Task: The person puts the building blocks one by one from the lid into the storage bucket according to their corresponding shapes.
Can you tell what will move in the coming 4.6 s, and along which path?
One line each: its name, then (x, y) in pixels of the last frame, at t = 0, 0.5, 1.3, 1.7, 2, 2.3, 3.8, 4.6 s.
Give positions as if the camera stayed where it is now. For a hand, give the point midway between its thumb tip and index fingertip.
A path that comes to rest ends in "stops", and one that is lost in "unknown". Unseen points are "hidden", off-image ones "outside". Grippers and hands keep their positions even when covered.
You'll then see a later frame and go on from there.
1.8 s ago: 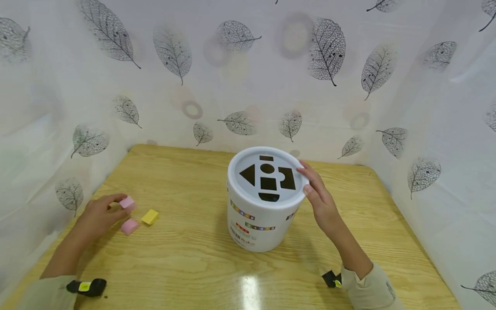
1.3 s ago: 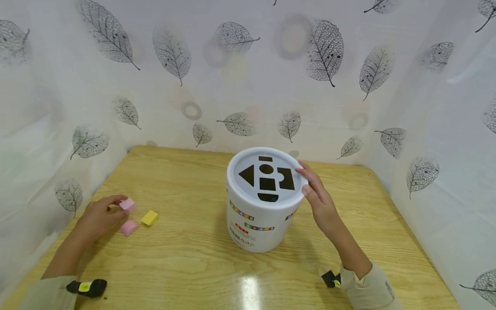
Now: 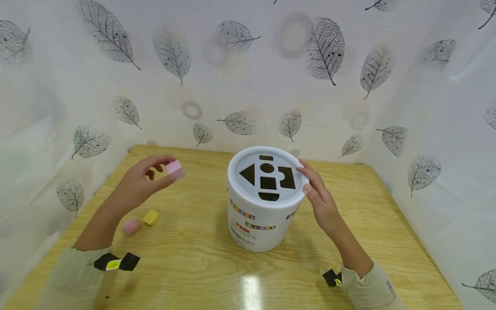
pink cube block: (175, 170) (214, 160) (269, 176) (270, 179) (269, 179) hidden hidden hidden
left hand: (175, 169) (214, 160) (269, 176) (271, 180) (269, 181) (264, 179) (156, 213) (154, 220)

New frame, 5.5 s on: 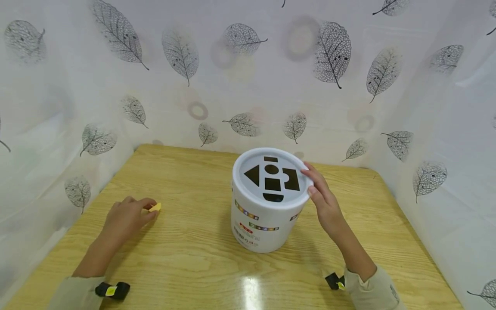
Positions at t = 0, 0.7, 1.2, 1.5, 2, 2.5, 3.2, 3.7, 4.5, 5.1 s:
yellow semicircle block: (155, 208) (154, 207) (170, 196) (188, 179) (232, 169) (269, 183) (276, 193) hidden hidden hidden
left hand: (156, 211) (157, 210) (171, 198) (189, 182) (232, 172) (269, 185) (275, 195) (259, 187) (171, 189) (141, 211)

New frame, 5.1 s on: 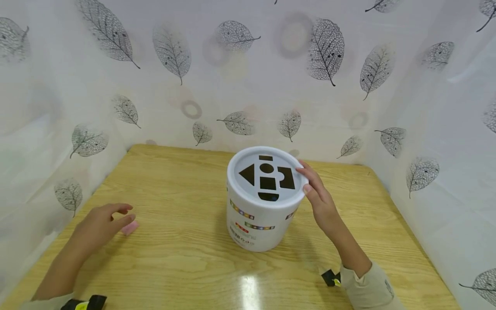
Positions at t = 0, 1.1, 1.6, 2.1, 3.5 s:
pink semicircle block: (129, 226) (135, 224) (151, 211) (182, 190) (271, 189)
left hand: (135, 212) (138, 222) (157, 209) (186, 192) (273, 192)

